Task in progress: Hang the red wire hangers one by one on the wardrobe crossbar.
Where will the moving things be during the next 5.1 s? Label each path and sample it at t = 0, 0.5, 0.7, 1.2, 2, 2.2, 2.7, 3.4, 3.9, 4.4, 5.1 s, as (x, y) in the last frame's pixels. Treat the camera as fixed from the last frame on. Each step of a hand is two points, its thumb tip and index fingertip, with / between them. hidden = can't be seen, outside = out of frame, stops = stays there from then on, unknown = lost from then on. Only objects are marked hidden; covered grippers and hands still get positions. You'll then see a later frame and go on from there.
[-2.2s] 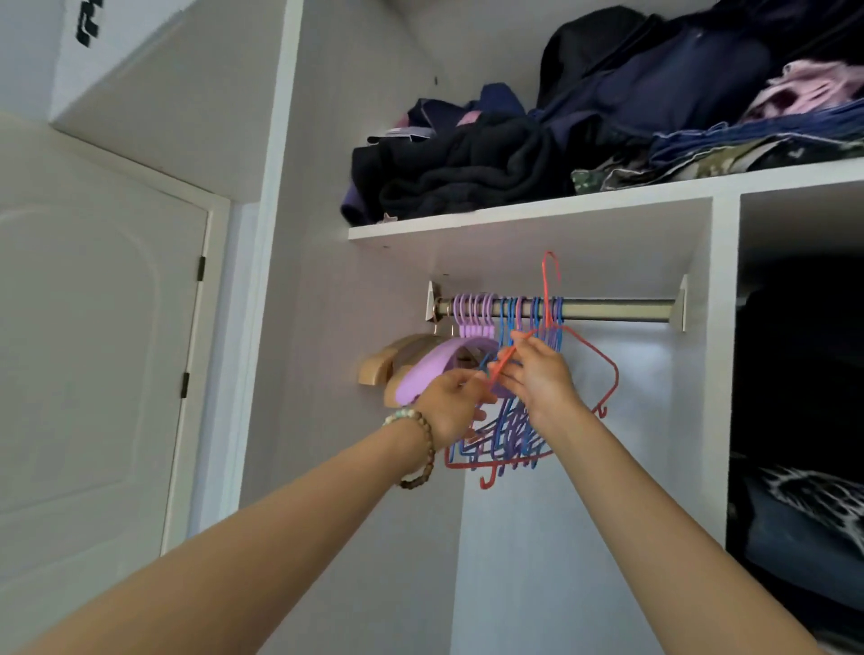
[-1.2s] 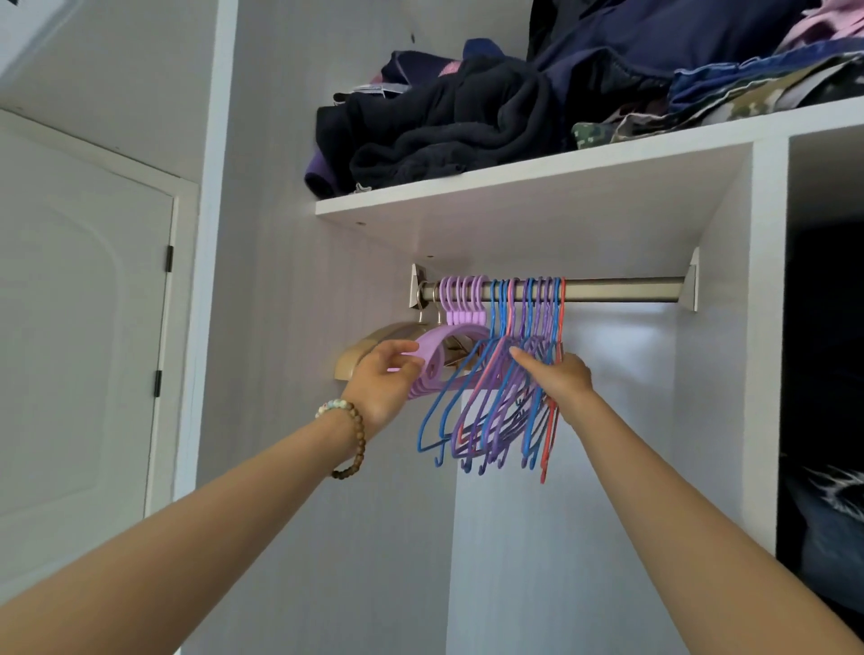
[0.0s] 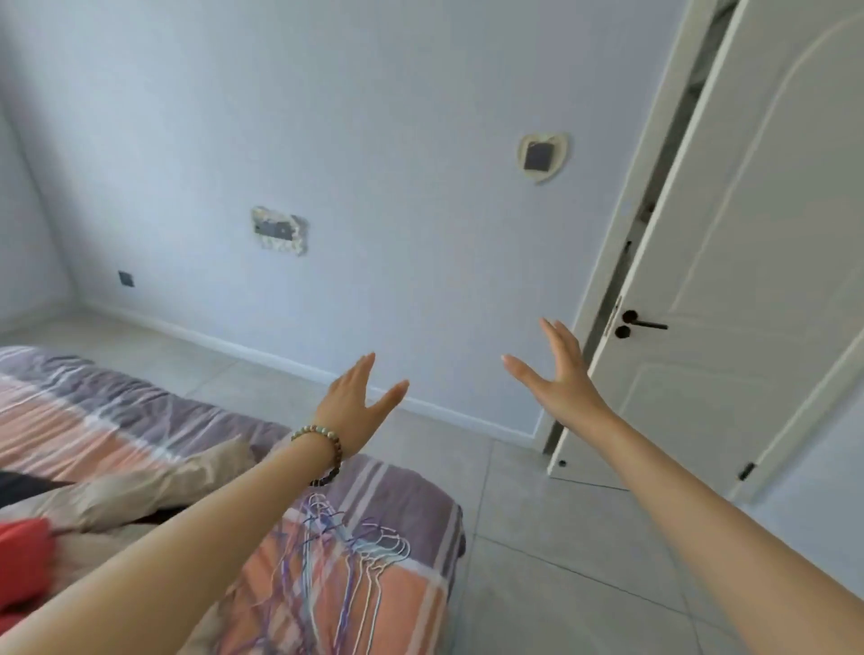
pinkish-red wire hanger: hidden (289, 556) (289, 556) (290, 573) (310, 488) (352, 380) (729, 77) hidden hidden hidden hidden
left hand: (405, 382)/(372, 347) (272, 558)/(239, 565) (271, 608)/(243, 626) (291, 640)/(283, 650) (289, 540)/(292, 531) (318, 446)/(331, 442) (524, 186)/(556, 194) unknown
right hand: (505, 355)/(539, 315) (337, 534)/(358, 502) (330, 583)/(344, 563) (324, 626)/(333, 613) (327, 527)/(327, 516) (364, 427)/(366, 418) (659, 192)/(700, 161) unknown

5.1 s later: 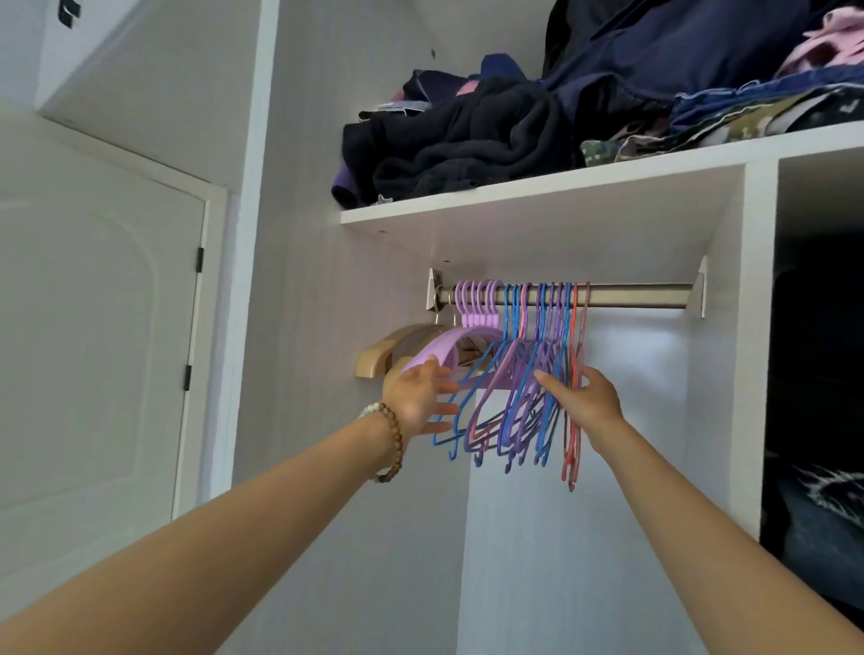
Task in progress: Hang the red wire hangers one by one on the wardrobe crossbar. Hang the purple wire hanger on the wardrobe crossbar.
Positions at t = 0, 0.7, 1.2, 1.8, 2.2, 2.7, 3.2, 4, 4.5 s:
pinkish-red wire hanger: (579, 398) hidden hidden hidden hidden hidden hidden hidden (549, 398)
left hand: (432, 354)/(451, 371) outside unknown
right hand: (537, 368)/(567, 366) outside unknown

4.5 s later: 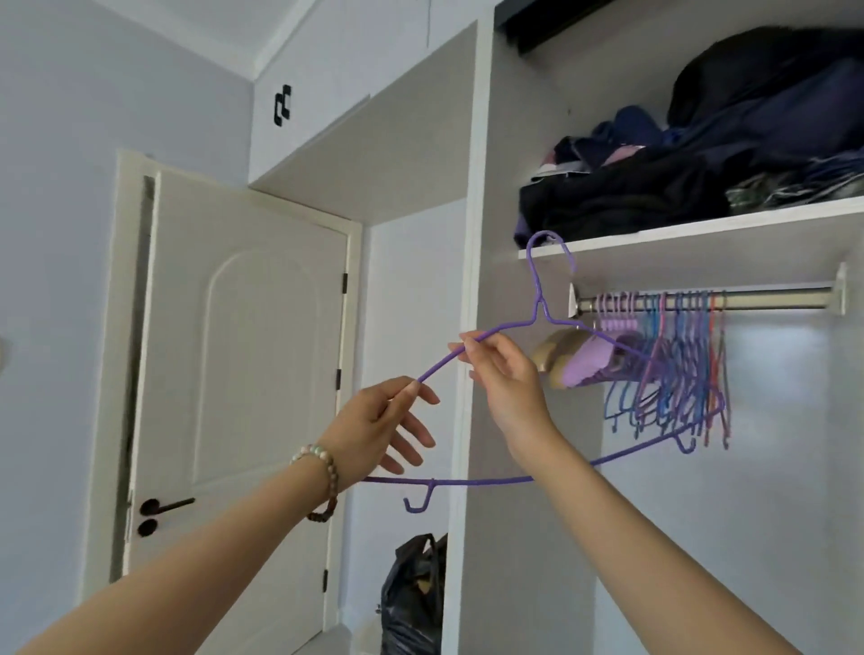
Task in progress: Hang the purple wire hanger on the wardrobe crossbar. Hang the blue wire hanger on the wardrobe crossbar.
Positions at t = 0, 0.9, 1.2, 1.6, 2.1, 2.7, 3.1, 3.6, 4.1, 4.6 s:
purple wire hanger: (540, 401) (728, 376) (730, 369) (724, 381) (732, 374) stops
left hand: (417, 382)/(435, 405) (627, 357)/(634, 364) (610, 350)/(614, 348) (586, 360)/(590, 356) (509, 362)/(505, 362) outside unknown
right hand: (465, 340)/(458, 342) (707, 335)/(693, 333) (705, 323)/(705, 333) (683, 346)/(697, 357) (583, 331)/(614, 293) outside/(37, 502) outside unknown

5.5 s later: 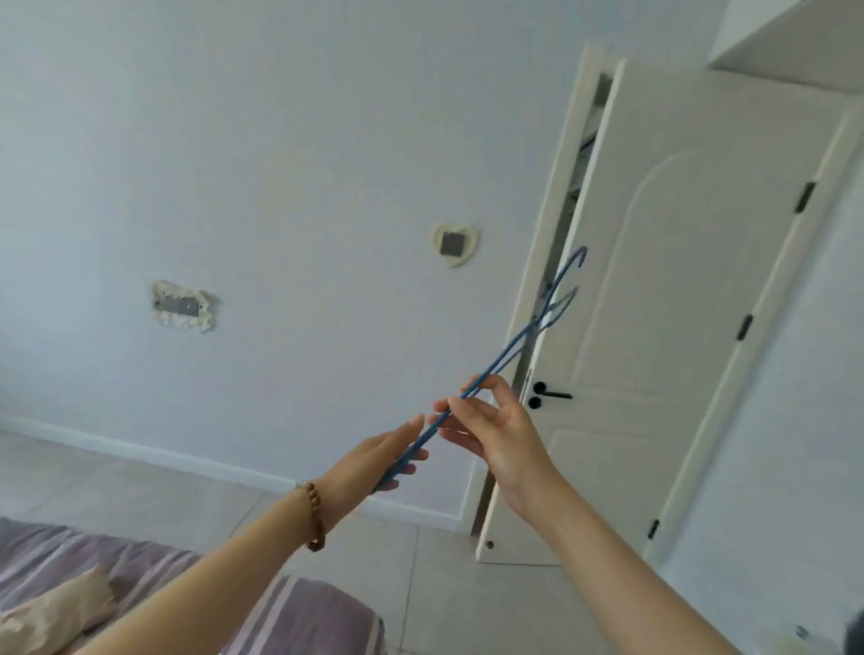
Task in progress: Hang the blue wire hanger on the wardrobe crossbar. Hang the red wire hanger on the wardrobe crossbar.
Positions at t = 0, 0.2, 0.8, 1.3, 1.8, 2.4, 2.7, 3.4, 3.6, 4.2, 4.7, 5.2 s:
blue wire hanger: (493, 369) (794, 365) hidden hidden hidden hidden hidden hidden hidden hidden hidden hidden
left hand: (426, 407)/(432, 437) (568, 393)/(598, 436) outside unknown
right hand: (453, 396)/(460, 390) (621, 362)/(633, 353) unknown

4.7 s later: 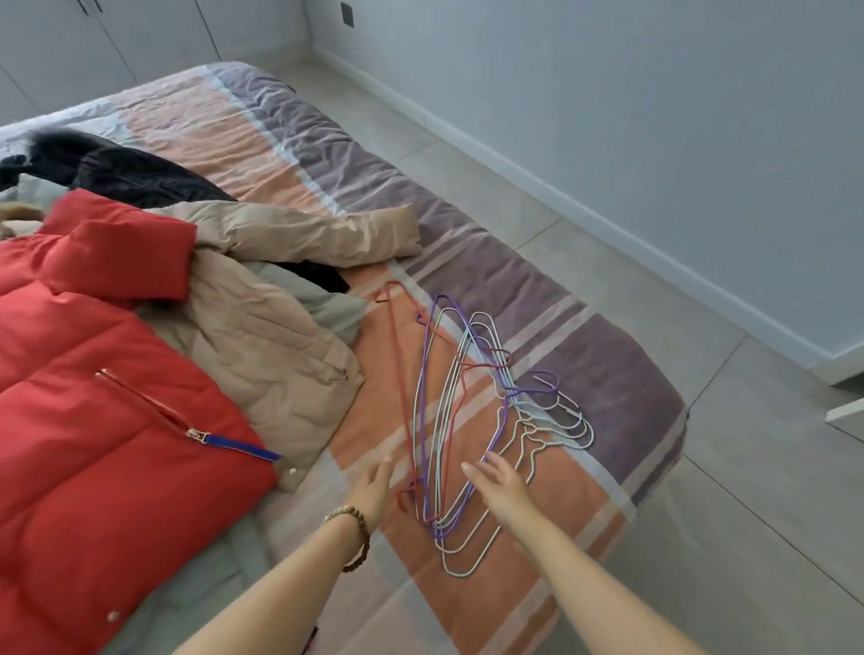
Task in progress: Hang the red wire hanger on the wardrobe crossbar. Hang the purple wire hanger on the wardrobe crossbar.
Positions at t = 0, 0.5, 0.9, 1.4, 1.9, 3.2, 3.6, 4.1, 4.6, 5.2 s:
red wire hanger: (429, 392) (420, 395) (525, 280) hidden hidden hidden hidden hidden hidden hidden
left hand: (387, 454)/(380, 459) (396, 450)/(408, 463) (464, 382)/(487, 379) unknown
right hand: (460, 469)/(479, 454) (431, 465)/(432, 445) (517, 400)/(518, 368) unknown

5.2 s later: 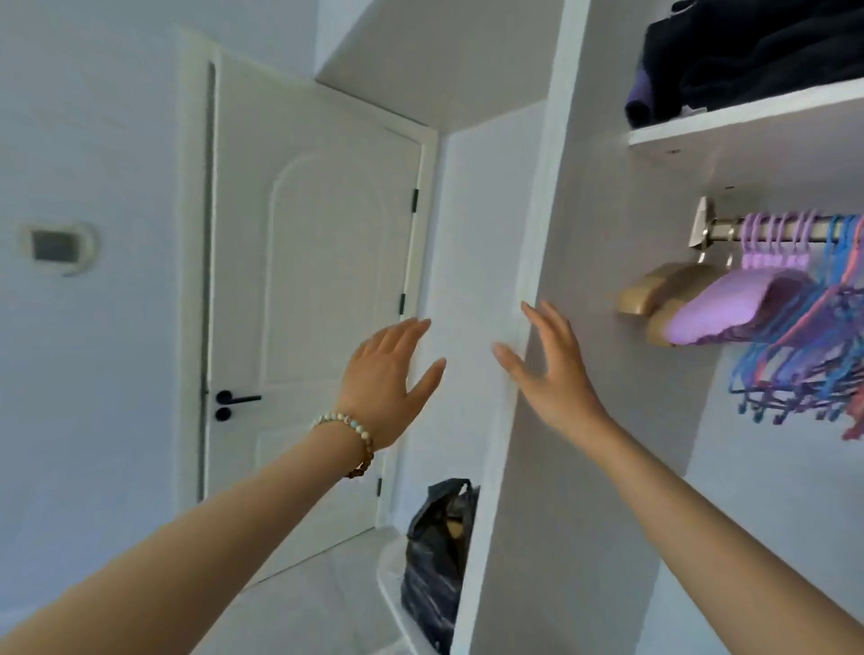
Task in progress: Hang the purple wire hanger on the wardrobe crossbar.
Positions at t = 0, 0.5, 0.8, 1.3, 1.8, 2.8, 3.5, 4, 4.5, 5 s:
purple wire hanger: hidden outside outside outside outside outside (670, 306) outside outside outside
left hand: (446, 359)/(429, 317) outside outside outside outside outside (572, 415)/(562, 334) outside outside outside
right hand: (496, 345)/(521, 301) outside/(17, 477) outside outside outside outside (772, 458)/(775, 394) unknown

